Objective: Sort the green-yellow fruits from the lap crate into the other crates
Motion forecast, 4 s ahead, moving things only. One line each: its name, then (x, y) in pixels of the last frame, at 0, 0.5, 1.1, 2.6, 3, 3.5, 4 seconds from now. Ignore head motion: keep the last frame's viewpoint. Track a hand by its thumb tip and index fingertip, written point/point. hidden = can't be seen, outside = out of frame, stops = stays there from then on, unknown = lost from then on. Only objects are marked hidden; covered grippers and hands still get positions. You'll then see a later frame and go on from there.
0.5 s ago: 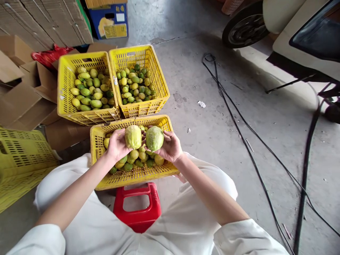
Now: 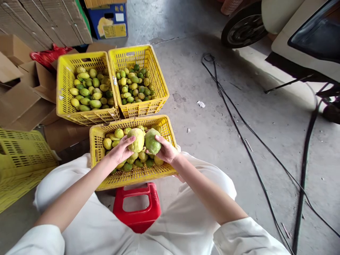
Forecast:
pale yellow bumpy lemon: (136, 140) (135, 136) (132, 133) (136, 140) (128, 136) (133, 136) (130, 136)
green bumpy lemon: (152, 141) (152, 133) (152, 134) (155, 139) (152, 138) (154, 137) (151, 135)
left hand: (138, 136)/(139, 129) (132, 130)/(135, 127) (127, 128)/(133, 124) (132, 136)/(135, 128) (126, 129)/(130, 127) (130, 131)/(134, 125) (124, 128)/(133, 124)
right hand: (154, 134)/(148, 133) (154, 131)/(149, 130) (160, 129)/(150, 127) (156, 129)/(148, 130) (158, 131)/(149, 128) (157, 128)/(150, 129) (157, 133)/(149, 127)

